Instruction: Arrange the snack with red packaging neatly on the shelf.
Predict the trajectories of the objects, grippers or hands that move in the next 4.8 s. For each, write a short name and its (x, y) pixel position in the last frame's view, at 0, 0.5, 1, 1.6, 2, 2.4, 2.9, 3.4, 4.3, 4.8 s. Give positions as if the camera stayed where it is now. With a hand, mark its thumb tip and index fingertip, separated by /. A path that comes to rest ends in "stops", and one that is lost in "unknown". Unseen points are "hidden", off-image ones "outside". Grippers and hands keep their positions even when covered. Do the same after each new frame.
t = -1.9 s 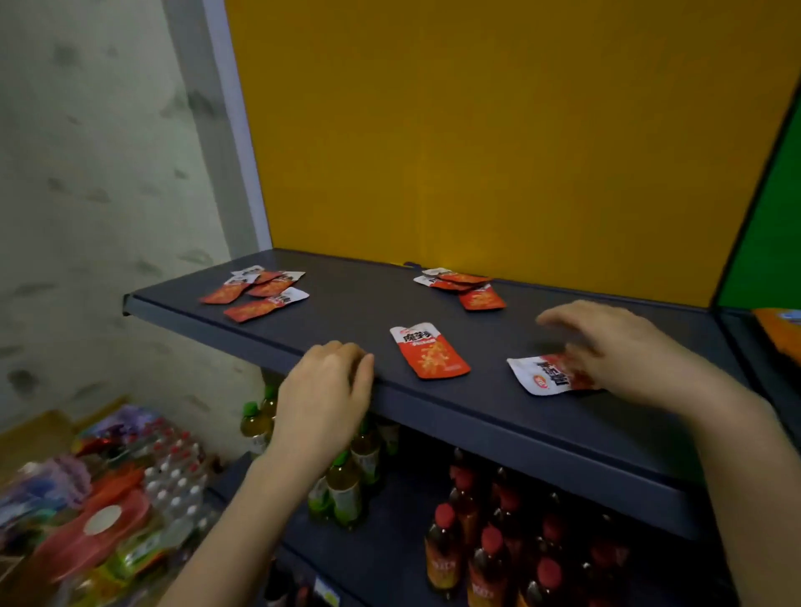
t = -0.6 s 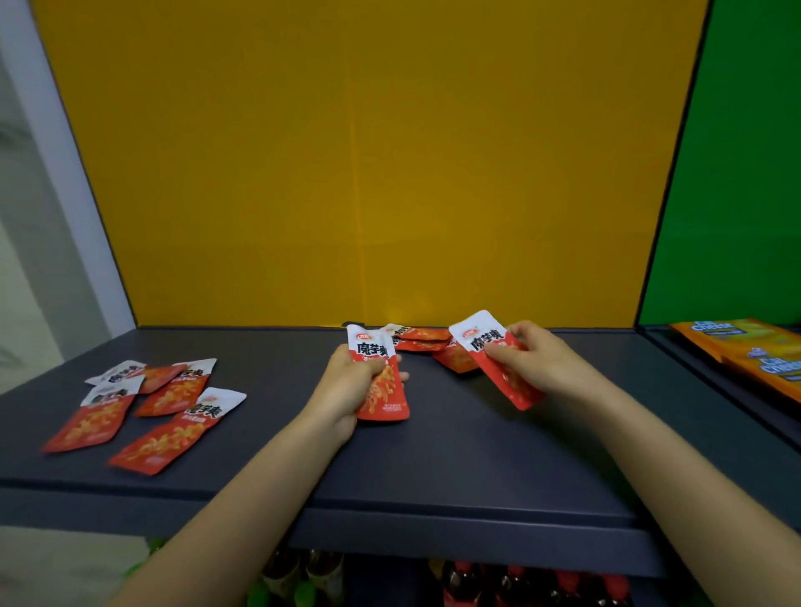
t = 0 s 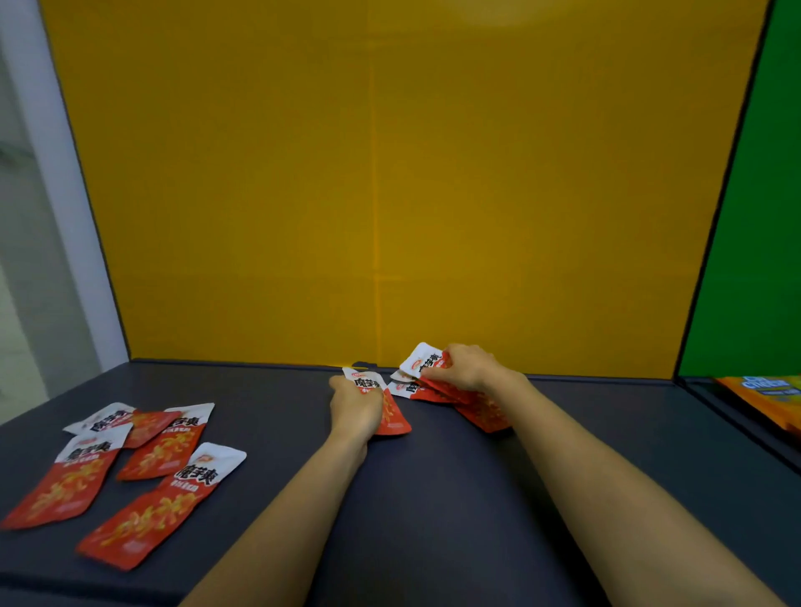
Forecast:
red and white snack packet: (379, 403) (378, 398) (410, 400) (432, 380) (423, 378) (442, 340) outside hidden hidden hidden
red and white snack packet: (436, 370) (427, 357) (502, 388) (501, 386) (510, 387) (629, 402) hidden hidden hidden hidden
red and white snack packet: (428, 382) (435, 374) (491, 395) (492, 391) (500, 392) (596, 394) hidden hidden hidden hidden
red and white snack packet: (419, 393) (419, 393) (419, 393) (419, 393) (464, 374) (494, 340) outside hidden hidden hidden
red and white snack packet: (484, 414) (484, 414) (484, 414) (484, 414) (484, 414) (568, 398) outside hidden hidden hidden
left hand: (374, 389)/(354, 383) (373, 381)/(355, 376) (400, 376)/(374, 363) (446, 371)/(402, 362) (442, 377)/(426, 357) (459, 328)/(460, 320) outside unknown
right hand: (420, 369)/(446, 366) (415, 358)/(439, 356) (480, 384)/(487, 384) (482, 376)/(503, 370) (487, 378)/(495, 382) (597, 370)/(597, 361) unknown

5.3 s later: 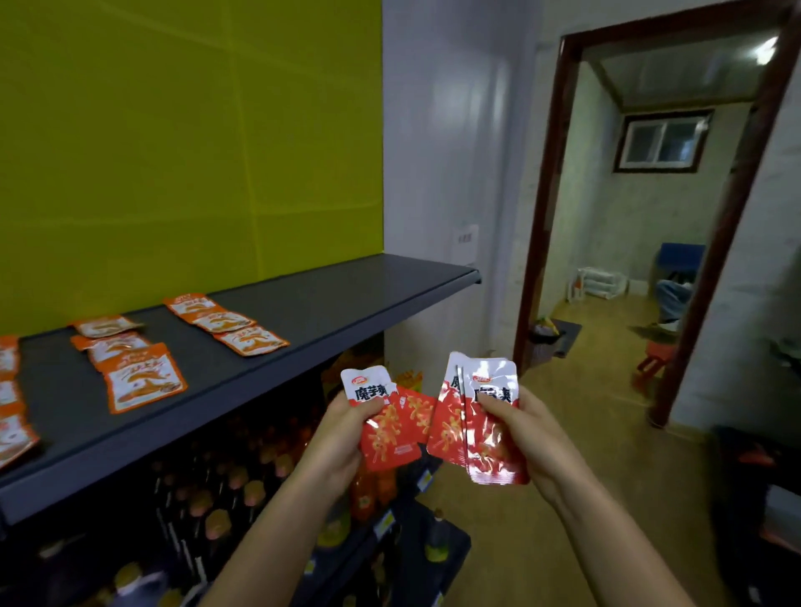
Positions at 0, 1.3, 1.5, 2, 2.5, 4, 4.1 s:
red and white snack packet: (380, 419) (231, 288) (206, 293) (204, 293) (212, 290) (231, 290) (239, 290)
red and white snack packet: (493, 421) (298, 260) (276, 279) (259, 289) stops
red and white snack packet: (468, 414) (246, 288) (225, 293) (223, 296) (231, 292) (298, 290) (298, 290)
red and white snack packet: (414, 414) (286, 278) (266, 283) (264, 283) (273, 280) (285, 282) (293, 283)
red and white snack packet: (449, 417) (239, 283) (215, 288) (213, 289) (225, 286) (251, 277) (260, 279)
left hand: (385, 397)/(390, 382) (247, 272)/(237, 262) (228, 275)/(213, 269) (224, 275)/(214, 271) (235, 271)/(223, 269) (247, 270)/(246, 270) (257, 270)/(254, 269)
right hand: (475, 395)/(468, 384) (289, 248)/(286, 247) (272, 268)/(267, 273) (260, 276)/(271, 274) (249, 244)/(251, 263) (277, 256)/(275, 268) (265, 259)/(262, 270)

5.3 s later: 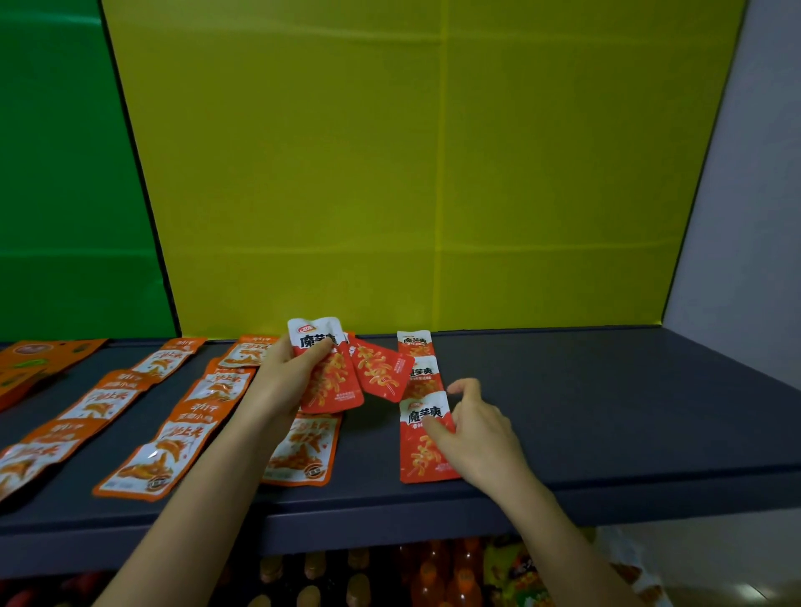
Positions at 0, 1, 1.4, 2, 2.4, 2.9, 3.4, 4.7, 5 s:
red and white snack packet: (324, 365) (413, 345) (412, 351) (501, 380) (542, 381) (531, 382) (550, 381) hidden hidden
red and white snack packet: (378, 368) (477, 362) (511, 347) (495, 347) (513, 340) (513, 340) (513, 340) hidden hidden
left hand: (334, 337)/(338, 334) (418, 321)/(424, 318) (403, 323)/(415, 330) (491, 358)/(479, 369) (530, 355)/(518, 363) (526, 361)/(491, 351) (480, 341)/(458, 332) unknown
right hand: (421, 405)/(445, 384) (468, 351)/(472, 348) (514, 340)/(523, 344) (504, 338)/(516, 339) (549, 318)/(556, 326) (592, 354)/(597, 365) (567, 359)/(565, 364) outside unknown

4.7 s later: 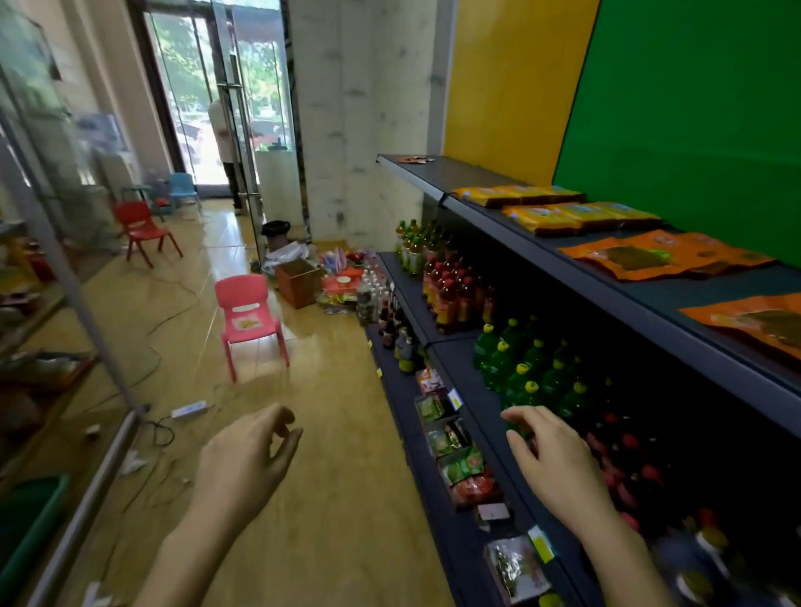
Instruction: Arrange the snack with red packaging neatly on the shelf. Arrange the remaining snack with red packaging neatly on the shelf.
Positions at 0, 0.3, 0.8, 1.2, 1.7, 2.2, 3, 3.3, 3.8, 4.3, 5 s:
red and white snack packet: hidden hidden hidden hidden (400, 155) (400, 155) (403, 156) (406, 155) (414, 154) (425, 156) (425, 149)
left hand: (302, 429)/(297, 422) (297, 330)/(290, 327) (286, 274)/(279, 273) (277, 223)/(274, 221) (307, 199)/(306, 198) (339, 163)/(336, 165) (405, 154)/(403, 155) (406, 155)/(406, 154) (414, 153)/(413, 152) (423, 156)/(423, 150) (421, 152)/(428, 150)
right hand: (508, 422)/(498, 406) (427, 322)/(420, 315) (371, 256)/(367, 252) (350, 221)/(349, 219) (353, 200)/(353, 199) (379, 155)/(378, 155) (404, 153)/(419, 157) (410, 159)/(426, 154) (419, 153)/(437, 144) (418, 156)/(432, 156) (418, 155)/(427, 151)

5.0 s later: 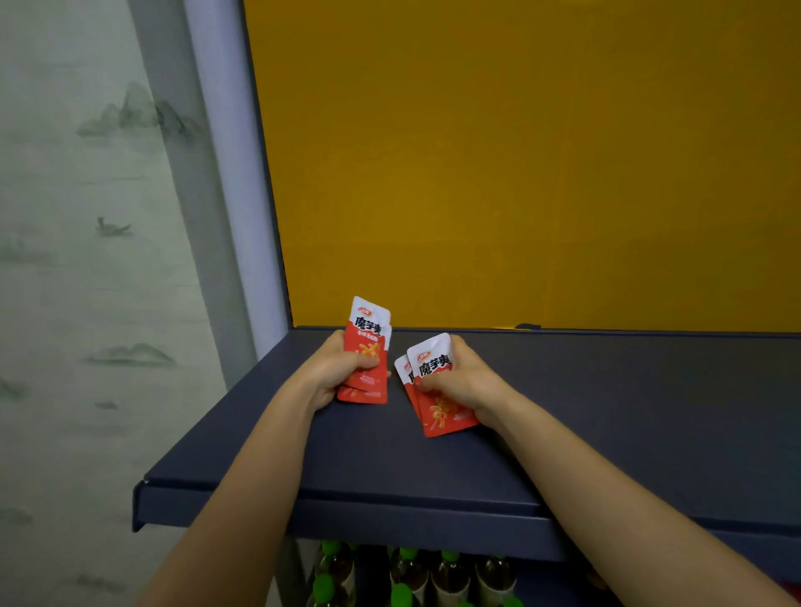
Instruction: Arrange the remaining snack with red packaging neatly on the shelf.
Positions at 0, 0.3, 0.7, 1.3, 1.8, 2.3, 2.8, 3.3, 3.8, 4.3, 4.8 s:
red and white snack packet: (441, 384) (553, 374) outside hidden hidden hidden hidden hidden hidden hidden hidden
red and white snack packet: (367, 343) (402, 327) outside hidden hidden hidden hidden hidden hidden hidden hidden
red and white snack packet: (412, 386) (514, 367) outside hidden hidden hidden hidden hidden hidden hidden hidden
red and white snack packet: (369, 387) (423, 365) outside hidden hidden hidden hidden hidden hidden hidden hidden
left hand: (382, 362)/(375, 340) (426, 334)/(413, 308) outside unknown
right hand: (415, 381)/(425, 352) (521, 358)/(527, 332) outside unknown

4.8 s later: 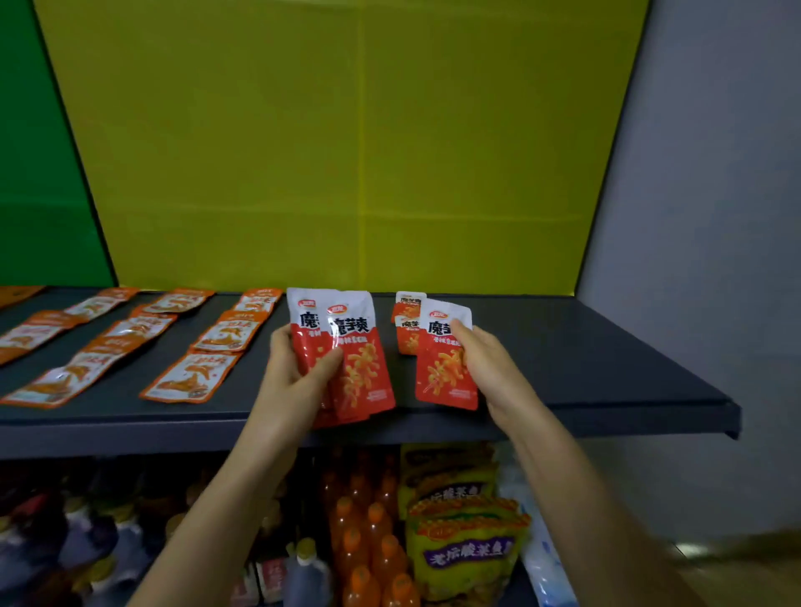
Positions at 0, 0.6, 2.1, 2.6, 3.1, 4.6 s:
red and white snack packet: (446, 354) (427, 366) (445, 366) stops
red and white snack packet: (309, 348) (315, 301) (422, 284) (485, 304) (517, 298) (496, 322)
red and white snack packet: (354, 354) (354, 311) (482, 306) stops
red and white snack packet: (325, 414) (324, 356) (414, 312) (476, 336) (509, 352) (509, 370)
left hand: (340, 341)/(324, 315) (342, 298)/(332, 283) (431, 276)/(417, 277) (496, 295)/(479, 289) (506, 334)/(509, 324) (509, 319)/(486, 319)
right hand: (446, 319)/(429, 336) (426, 337)/(446, 350) (484, 296)/(500, 299) (484, 288)/(488, 296) (521, 285)/(515, 287) (503, 315)/(506, 308)

